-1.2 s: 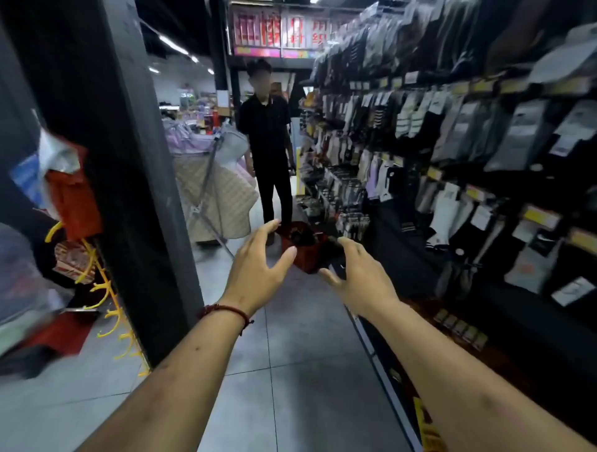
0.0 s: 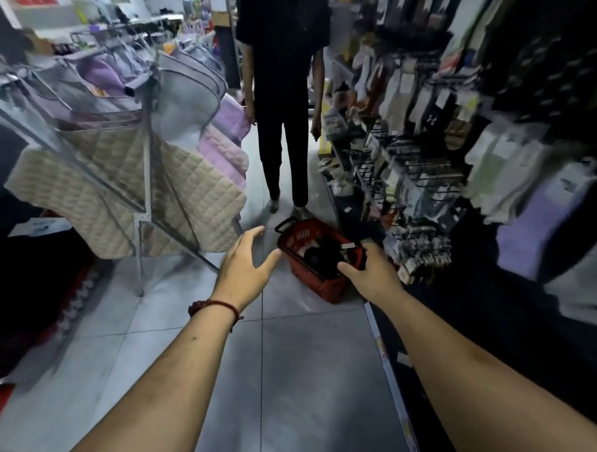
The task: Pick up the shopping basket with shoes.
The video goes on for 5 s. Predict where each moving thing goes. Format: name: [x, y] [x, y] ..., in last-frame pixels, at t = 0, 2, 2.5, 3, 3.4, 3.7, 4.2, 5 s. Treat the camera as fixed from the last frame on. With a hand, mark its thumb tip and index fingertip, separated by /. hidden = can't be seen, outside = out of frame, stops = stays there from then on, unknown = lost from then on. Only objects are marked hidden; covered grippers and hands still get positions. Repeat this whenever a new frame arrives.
red shopping basket: [319, 258] hidden hidden [343, 228] [369, 315] outside hidden hidden
black slipper: hidden hidden hidden [324, 243] [349, 347] outside outside hidden
black slipper: hidden hidden hidden [353, 242] [393, 367] outside hidden hidden
white clog with charms: hidden hidden hidden [340, 222] [378, 300] [424, 447] outside hidden

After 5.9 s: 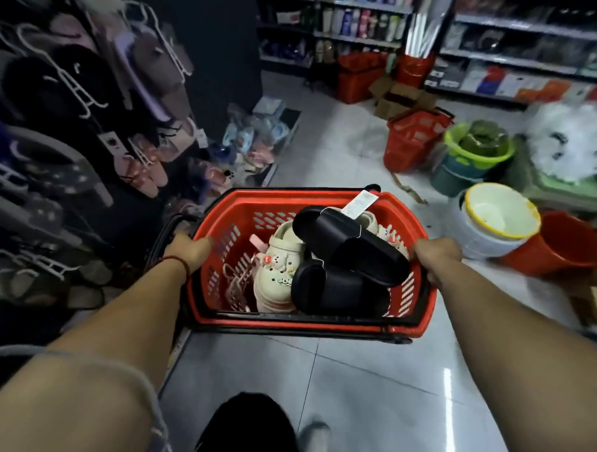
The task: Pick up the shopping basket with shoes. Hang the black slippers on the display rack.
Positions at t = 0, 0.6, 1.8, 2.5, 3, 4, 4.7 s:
red shopping basket: [308, 264] [302, 169] [265, 203] [271, 237] [276, 234] stops
black slipper: [340, 292] [328, 194] [282, 210] [279, 237] stops
black slipper: [351, 244] [329, 115] [268, 162] [292, 214] [297, 216] stops
white plastic shoe hanger: hidden hidden hidden hidden hidden [251, 257] [247, 230]
white clog with charms: [279, 268] [284, 186] [258, 223] [262, 254] stops
left hand: [213, 241]/[201, 240] [224, 170]/[213, 190] [236, 232]/[227, 258] [246, 274]/[239, 288] [263, 266]/[254, 268] [246, 268]/[247, 265] [258, 239]/[252, 240]
right hand: [415, 251]/[421, 251] [363, 152]/[366, 153] [279, 175]/[279, 176] [282, 209]/[282, 208] [269, 224]/[270, 220] [262, 244]/[262, 242] [258, 233]/[258, 230]

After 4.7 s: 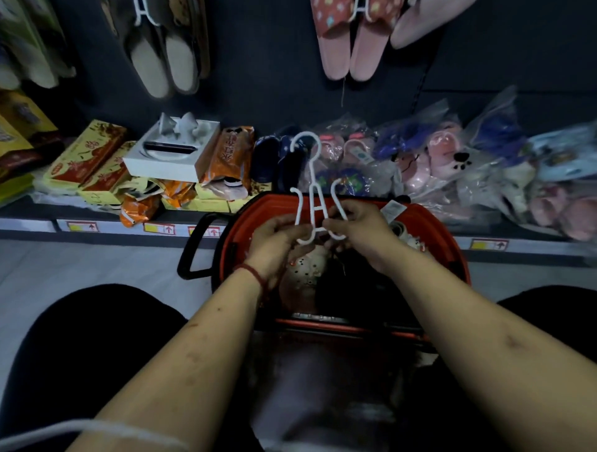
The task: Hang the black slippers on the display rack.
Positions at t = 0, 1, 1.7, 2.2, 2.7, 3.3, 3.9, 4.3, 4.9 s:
black slipper: [359, 294] [305, 243] [298, 253] [296, 240] [292, 214] [294, 221] [275, 222] [288, 219] [273, 217]
black slipper: [378, 261] [378, 261] [378, 261] [378, 261] [378, 261] [378, 261] [344, 225] [359, 181] [334, 182]
white plastic shoe hanger: [314, 194] [353, 212] [315, 215] [309, 186] [318, 165] [310, 174] [303, 192] [319, 198] [303, 176]
left hand: [310, 230]/[306, 225] [291, 203]/[287, 204] [279, 202]/[274, 203] [286, 182]/[277, 181] [302, 170]/[291, 179] [311, 182]/[292, 198] [299, 198]/[288, 204] [314, 203]/[303, 205] [296, 181]/[285, 184]
right hand: [323, 223]/[328, 219] [373, 236]/[375, 230] [334, 235]/[335, 231] [330, 208]/[340, 202] [329, 194]/[344, 188] [326, 214]/[336, 181] [357, 229]/[365, 224] [377, 202]/[390, 195] [359, 204]/[366, 187]

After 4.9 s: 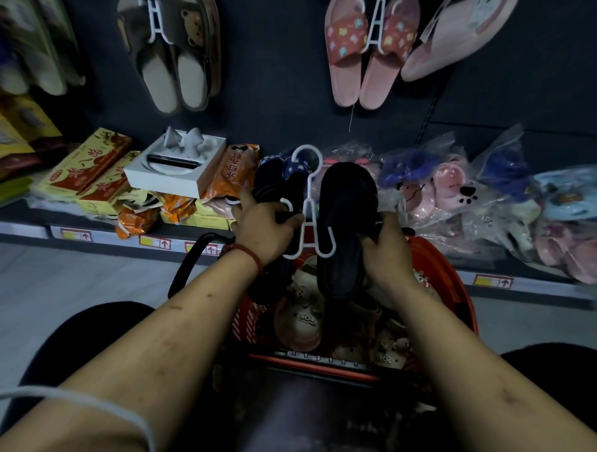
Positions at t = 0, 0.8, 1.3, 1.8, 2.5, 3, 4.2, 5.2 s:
black slipper: [275, 247] [285, 225] [304, 207] [307, 220] [296, 190] [324, 110] outside outside
black slipper: [345, 230] [338, 242] [356, 234] [356, 244] [380, 199] [435, 108] outside outside
white plastic shoe hanger: [309, 207] [320, 201] [343, 198] [341, 209] [353, 149] [402, 32] outside outside
left hand: [301, 212]/[290, 213] [310, 211]/[299, 211] [331, 205]/[316, 207] [329, 222]/[320, 211] [330, 172]/[322, 162] [360, 81]/[352, 68] outside outside
right hand: [366, 239]/[373, 221] [357, 215]/[357, 199] [351, 208]/[359, 204] [352, 215]/[361, 216] [364, 153]/[378, 158] [410, 45]/[427, 57] outside outside

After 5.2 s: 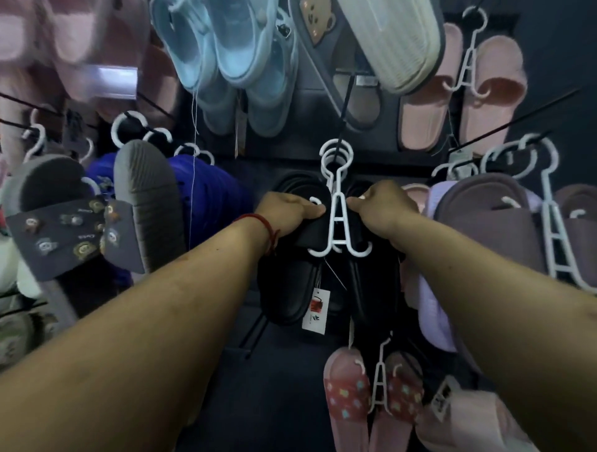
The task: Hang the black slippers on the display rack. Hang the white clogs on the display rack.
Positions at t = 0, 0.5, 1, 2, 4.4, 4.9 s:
black slipper: [289, 256] [285, 248] [293, 293] hidden hidden hidden
black slipper: [371, 256] [379, 258] [437, 310] hidden hidden hidden
white plastic shoe hanger: [338, 207] [344, 201] [367, 244] hidden hidden hidden
left hand: [326, 214]/[320, 214] [312, 222]/[294, 190] outside/[282, 340] unknown
right hand: [344, 196]/[359, 210] [356, 224]/[382, 197] outside/[409, 364] unknown

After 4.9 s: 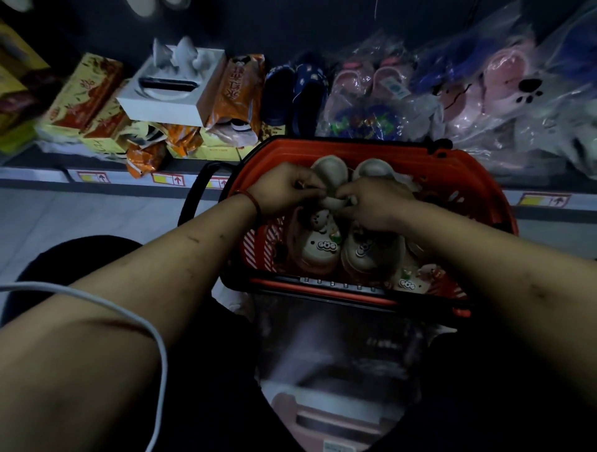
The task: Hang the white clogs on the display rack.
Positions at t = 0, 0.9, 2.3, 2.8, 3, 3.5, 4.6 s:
red shopping basket: [366, 231] [366, 231] [203, 231] [77, 312] [3, 370] outside outside
white clog with charms: [319, 219] [328, 153] [144, 186] [30, 257] outside outside outside
white clog with charms: [371, 226] [357, 213] [182, 239] [86, 296] [17, 350] outside outside
white plastic shoe hanger: hidden hidden [105, 225] outside outside outside outside
left hand: [318, 193]/[320, 194] [269, 194]/[268, 186] [170, 316]/[157, 292] [121, 357]/[91, 350] [79, 389]/[44, 385] outside outside
right hand: [331, 207]/[330, 206] [344, 166]/[348, 163] [153, 202]/[165, 201] [55, 259]/[66, 257] outside outside outside

